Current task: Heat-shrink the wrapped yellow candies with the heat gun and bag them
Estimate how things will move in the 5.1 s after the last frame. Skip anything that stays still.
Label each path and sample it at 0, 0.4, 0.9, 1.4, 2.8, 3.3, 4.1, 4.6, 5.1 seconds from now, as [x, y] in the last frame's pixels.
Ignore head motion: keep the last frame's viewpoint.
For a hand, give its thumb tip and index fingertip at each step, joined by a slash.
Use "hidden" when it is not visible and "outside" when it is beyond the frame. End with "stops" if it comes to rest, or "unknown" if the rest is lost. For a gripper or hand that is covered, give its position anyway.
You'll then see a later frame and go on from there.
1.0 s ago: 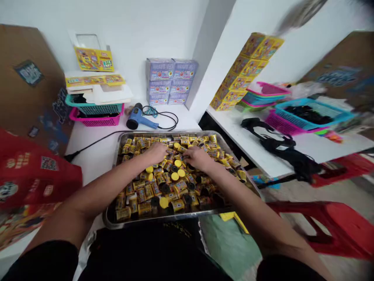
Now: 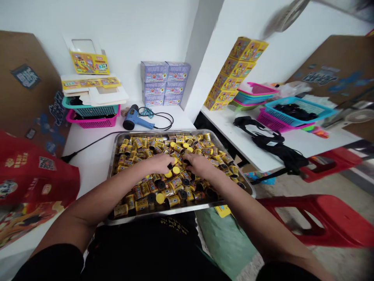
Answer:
yellow wrapped candy tub: hidden hidden hidden hidden hidden [169, 177] [172, 180] [174, 184] [179, 172]
left hand: [191, 174]/[198, 172] [194, 171]/[197, 167] [191, 145]/[191, 143] [202, 166]/[201, 167] [181, 173]/[182, 164] [172, 180]/[170, 168] [165, 170]/[170, 167] [182, 176]/[181, 168] [161, 157]/[160, 151]
right hand: [216, 171]/[211, 163] [215, 171]/[215, 164] [218, 138]/[221, 135] [214, 168]/[211, 167] [207, 154]/[204, 151] [183, 153]/[179, 147] [202, 178]/[197, 172] [197, 180]/[196, 175] [199, 171]/[201, 169]

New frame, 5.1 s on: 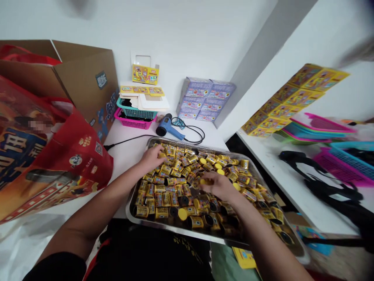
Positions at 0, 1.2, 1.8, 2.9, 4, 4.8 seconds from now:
left hand: [190, 162]/[191, 156] [193, 180]/[197, 174] [189, 173]/[193, 172] [214, 208]/[215, 204] [191, 190]/[191, 186] [206, 168]/[203, 166]
right hand: [226, 189]/[228, 187] [244, 165]/[239, 158] [236, 162]/[237, 157] [231, 189]/[236, 180] [251, 166]/[255, 161] [275, 192]/[275, 194]

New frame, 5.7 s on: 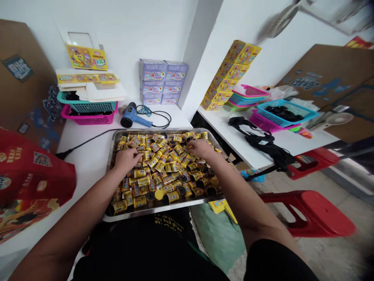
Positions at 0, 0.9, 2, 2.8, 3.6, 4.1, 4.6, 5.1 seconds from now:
left hand: [166, 157]/[162, 160] [167, 157]/[162, 161] [166, 157]/[161, 160] [166, 157]/[161, 159] [209, 196]/[212, 189] [192, 173]/[189, 171] unknown
right hand: [217, 152]/[214, 148] [215, 145]/[214, 140] [227, 170]/[227, 170] [219, 186]/[214, 178] [212, 167]/[212, 165] [226, 155]/[234, 152] [230, 170]/[235, 164] [224, 183]/[225, 173]

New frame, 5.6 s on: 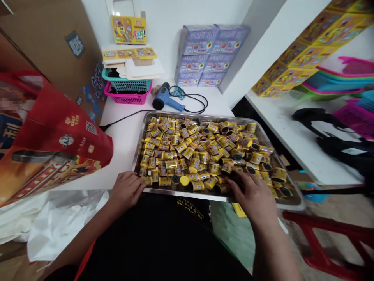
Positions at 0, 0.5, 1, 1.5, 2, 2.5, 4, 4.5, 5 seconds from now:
metal tray of yellow candies: [207, 155] [207, 155] [207, 155] [207, 155] [207, 155] [207, 155] [197, 149] [198, 149] [200, 151]
left hand: [168, 188]/[170, 187] [203, 189]/[205, 187] [199, 185]/[202, 183] [207, 158]/[209, 155] [214, 142]/[214, 144] [219, 130]/[217, 131] [169, 157]/[163, 146] stops
right hand: [258, 183]/[262, 175] [261, 192]/[260, 193] [208, 187]/[210, 184] [231, 148]/[237, 154] [236, 155]/[237, 149] [285, 149]/[290, 152] [251, 126]/[253, 124] [238, 126]/[236, 123] [232, 137]/[232, 135]

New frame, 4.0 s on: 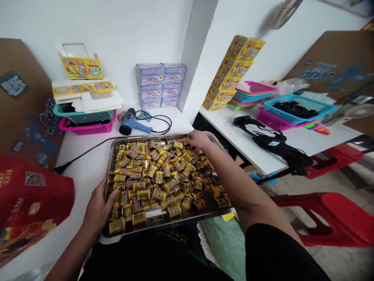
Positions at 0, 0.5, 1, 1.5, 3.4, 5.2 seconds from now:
left hand: [139, 194]/[132, 181] [141, 193]/[134, 182] [141, 194]/[135, 183] [142, 194]/[136, 183] [142, 195]/[138, 183] [151, 170]/[154, 161]
right hand: [215, 143]/[217, 140] [204, 144]/[202, 141] [201, 156]/[201, 154] [202, 155]/[203, 153] [194, 146]/[191, 140] unknown

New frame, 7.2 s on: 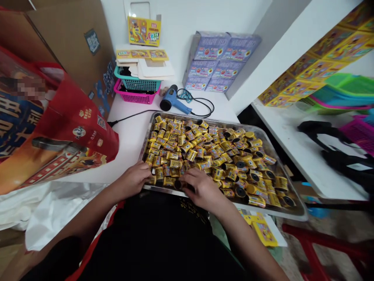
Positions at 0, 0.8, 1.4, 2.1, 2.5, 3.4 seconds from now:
left hand: [175, 180]/[178, 186] [208, 186]/[211, 182] [200, 182]/[201, 188] [220, 188]/[221, 190] [236, 195]/[235, 200] [236, 189]/[235, 191]
right hand: [212, 190]/[208, 185] [242, 167]/[247, 163] [247, 200]/[243, 192] [261, 188]/[255, 191] [266, 196]/[264, 193] [309, 175]/[313, 177]

